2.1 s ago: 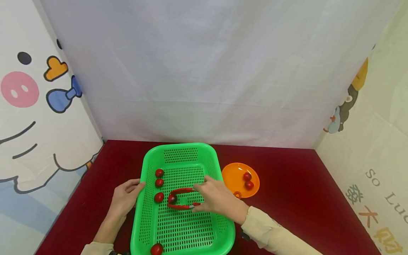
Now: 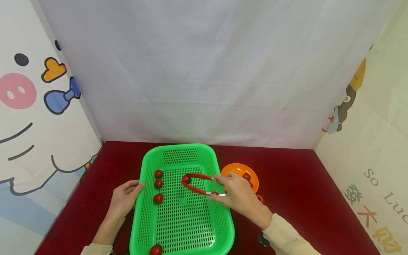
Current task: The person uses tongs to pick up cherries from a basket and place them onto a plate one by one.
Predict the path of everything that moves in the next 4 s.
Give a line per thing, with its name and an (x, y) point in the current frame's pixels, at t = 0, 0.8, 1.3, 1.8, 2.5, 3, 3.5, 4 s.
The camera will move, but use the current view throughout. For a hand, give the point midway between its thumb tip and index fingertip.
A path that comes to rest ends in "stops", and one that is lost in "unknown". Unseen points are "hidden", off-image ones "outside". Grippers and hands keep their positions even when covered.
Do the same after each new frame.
red and metal tongs: (213, 186) (224, 181) (236, 178) (249, 177) (256, 180) (257, 181) stops
dark red cherry: (187, 179) (198, 168) (212, 159) (226, 157) (237, 162) (240, 165) (241, 170) (240, 170)
right hand: (208, 187) (219, 182) (231, 178) (243, 176) (250, 179) (251, 179) stops

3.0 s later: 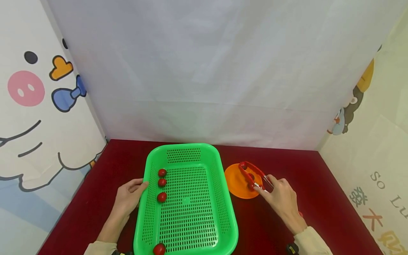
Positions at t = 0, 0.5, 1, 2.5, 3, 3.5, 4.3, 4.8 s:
red and metal tongs: (261, 182) (261, 183) (261, 184) (254, 176) (241, 179) (226, 188) (211, 206) (203, 219)
right hand: (255, 180) (255, 181) (255, 183) (247, 175) (234, 178) (222, 187) (208, 204) (202, 219)

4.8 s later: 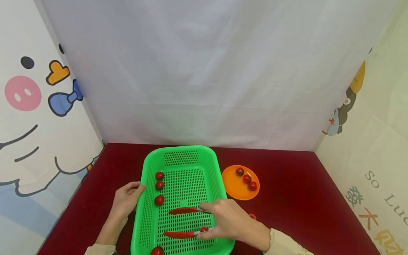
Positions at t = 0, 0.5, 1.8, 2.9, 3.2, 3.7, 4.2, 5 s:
red and metal tongs: (200, 221) (194, 232) (189, 238) (203, 222) (207, 219) (213, 213) (219, 206) (239, 196)
red cherry: (157, 251) (157, 251) (157, 247) (170, 222) (174, 217) (180, 206) (187, 194) (210, 178)
right hand: (199, 221) (192, 230) (186, 235) (200, 220) (202, 215) (208, 210) (215, 204) (233, 195)

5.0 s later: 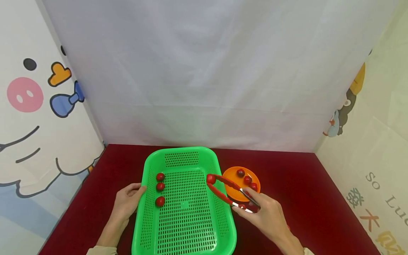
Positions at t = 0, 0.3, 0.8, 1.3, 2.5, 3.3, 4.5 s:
red and metal tongs: (240, 198) (246, 196) (257, 197) (263, 200) (268, 202) (267, 201) (264, 191)
red cherry: (211, 179) (219, 175) (232, 176) (240, 179) (245, 188) stops
right hand: (234, 196) (240, 194) (249, 194) (255, 196) (261, 202) (259, 200) (259, 191)

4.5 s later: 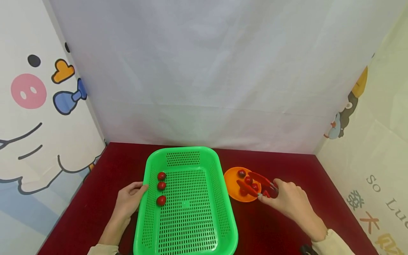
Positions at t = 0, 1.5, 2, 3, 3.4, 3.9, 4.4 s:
red and metal tongs: (265, 191) (237, 176) (225, 178) (205, 188) (198, 191) (192, 194) (188, 195)
right hand: (260, 191) (235, 176) (224, 179) (205, 189) (196, 190) (191, 194) (188, 195)

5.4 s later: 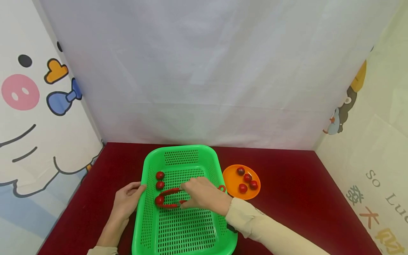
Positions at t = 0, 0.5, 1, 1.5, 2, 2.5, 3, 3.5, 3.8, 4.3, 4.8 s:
red and metal tongs: (182, 197) (190, 189) (197, 186) (205, 185) (214, 184) (223, 183) (235, 181) (247, 181) (251, 182) (254, 188) (256, 192)
red cherry: (159, 200) (166, 190) (172, 185) (179, 181) (187, 174) (196, 169) (210, 164) (222, 161) (227, 163) (232, 171) (233, 179)
right hand: (183, 198) (189, 191) (196, 188) (205, 187) (211, 182) (219, 182) (231, 181) (242, 178) (245, 181) (248, 187) (251, 189)

